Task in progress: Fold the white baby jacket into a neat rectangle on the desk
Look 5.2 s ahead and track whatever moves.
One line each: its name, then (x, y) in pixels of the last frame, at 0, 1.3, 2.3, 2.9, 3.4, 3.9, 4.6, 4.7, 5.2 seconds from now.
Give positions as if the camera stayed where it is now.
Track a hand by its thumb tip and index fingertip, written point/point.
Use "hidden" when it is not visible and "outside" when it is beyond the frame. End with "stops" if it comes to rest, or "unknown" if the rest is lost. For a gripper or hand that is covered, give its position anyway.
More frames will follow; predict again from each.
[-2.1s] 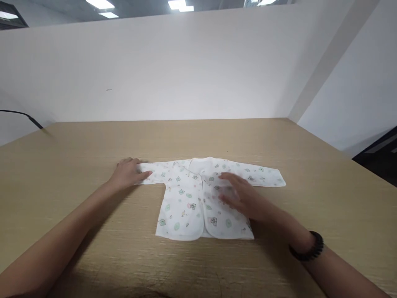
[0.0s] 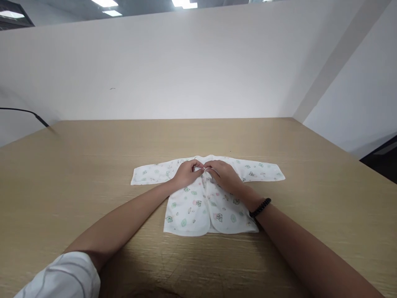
left hand: (203, 171)/(203, 171) (201, 172)/(202, 174) (201, 173)/(203, 174) (202, 174)/(203, 174) (202, 174)/(203, 174) (197, 171)/(200, 167) (189, 169)/(194, 166) (190, 170)/(196, 160) (199, 185)/(201, 161)
right hand: (208, 169)/(203, 170) (206, 173)/(205, 173) (209, 175)/(204, 176) (212, 172)/(208, 173) (210, 173)/(206, 174) (211, 174)/(206, 166) (211, 174)/(209, 165) (211, 174)/(209, 165) (212, 170)/(212, 158)

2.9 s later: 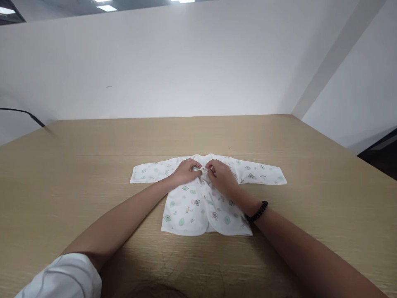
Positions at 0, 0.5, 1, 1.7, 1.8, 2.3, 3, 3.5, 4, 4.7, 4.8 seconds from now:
left hand: (201, 172)/(202, 172) (201, 172)/(201, 173) (196, 170)/(199, 165) (188, 168)/(193, 164) (189, 168)/(194, 158) (198, 183)/(200, 159) (202, 193)/(197, 165) (204, 182)/(203, 178) (205, 180)/(204, 184) (202, 181)/(202, 185) (202, 182)/(202, 185)
right hand: (211, 170)/(207, 172) (208, 171)/(205, 172) (209, 172)/(205, 165) (210, 172)/(207, 163) (210, 172)/(208, 163) (211, 168)/(211, 156) (206, 179)/(209, 182) (210, 177)/(210, 182) (210, 179)/(207, 182) (208, 182)/(206, 184) (207, 183)/(206, 184)

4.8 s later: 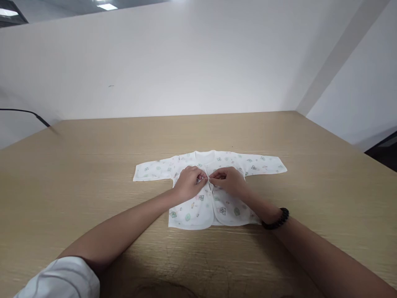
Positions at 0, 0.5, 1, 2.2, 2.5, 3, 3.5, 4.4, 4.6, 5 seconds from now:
left hand: (205, 179)/(205, 183) (205, 180)/(205, 184) (203, 181)/(205, 180) (211, 196)/(208, 199) (212, 196)/(208, 199) (212, 195)/(209, 201) (209, 195)/(207, 200) (212, 190)/(209, 169) (193, 172)/(192, 160) (160, 168)/(159, 164)
right hand: (211, 181)/(210, 182) (211, 181)/(212, 184) (213, 178)/(212, 182) (219, 198)/(217, 200) (217, 198)/(218, 201) (212, 200)/(216, 199) (216, 195)/(217, 201) (214, 198)/(215, 175) (235, 171)/(233, 159) (266, 161)/(264, 163)

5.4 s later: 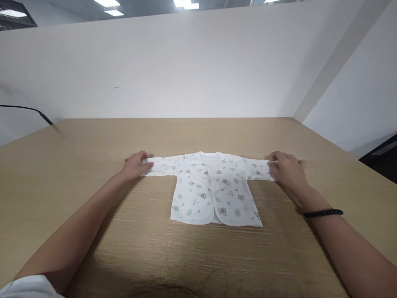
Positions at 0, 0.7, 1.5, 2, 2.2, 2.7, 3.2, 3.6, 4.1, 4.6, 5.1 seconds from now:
white patterned baby jacket: (212, 186) (208, 196) (203, 141) (205, 179) stops
left hand: (154, 162)/(149, 160) (151, 177)/(164, 176) (134, 147)/(141, 153) (163, 182)/(167, 182) (189, 198)/(196, 178) (154, 178)/(145, 177) (141, 181)/(141, 182) (141, 176)/(141, 175) (152, 170)/(177, 148) (188, 193)/(191, 175) (188, 198)/(195, 173)
right hand: (269, 161)/(268, 160) (264, 168)/(257, 173) (272, 161)/(270, 153) unknown

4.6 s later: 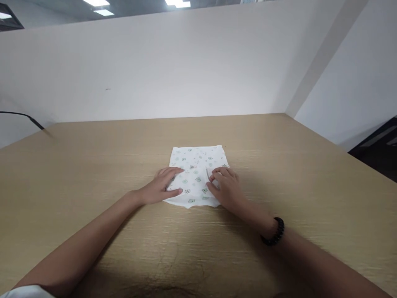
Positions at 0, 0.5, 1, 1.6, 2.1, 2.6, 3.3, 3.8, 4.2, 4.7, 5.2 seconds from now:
left hand: (182, 191)/(185, 174) (182, 197)/(189, 172) (175, 211)/(190, 193) (171, 180)/(170, 187) (171, 188)/(179, 187) (176, 171)/(179, 174) (170, 172)/(165, 168) (192, 208)/(195, 185) (181, 194)/(176, 176) (192, 185)/(189, 168) (175, 179)/(173, 165)
right hand: (210, 183)/(211, 183) (210, 189)/(211, 180) (216, 196)/(208, 178) (233, 196)/(221, 188) (231, 191)/(222, 187) (228, 169)/(225, 175) (225, 175)/(224, 164) (211, 193)/(209, 175) (214, 192)/(217, 173) (197, 177)/(197, 163) (215, 174)/(221, 161)

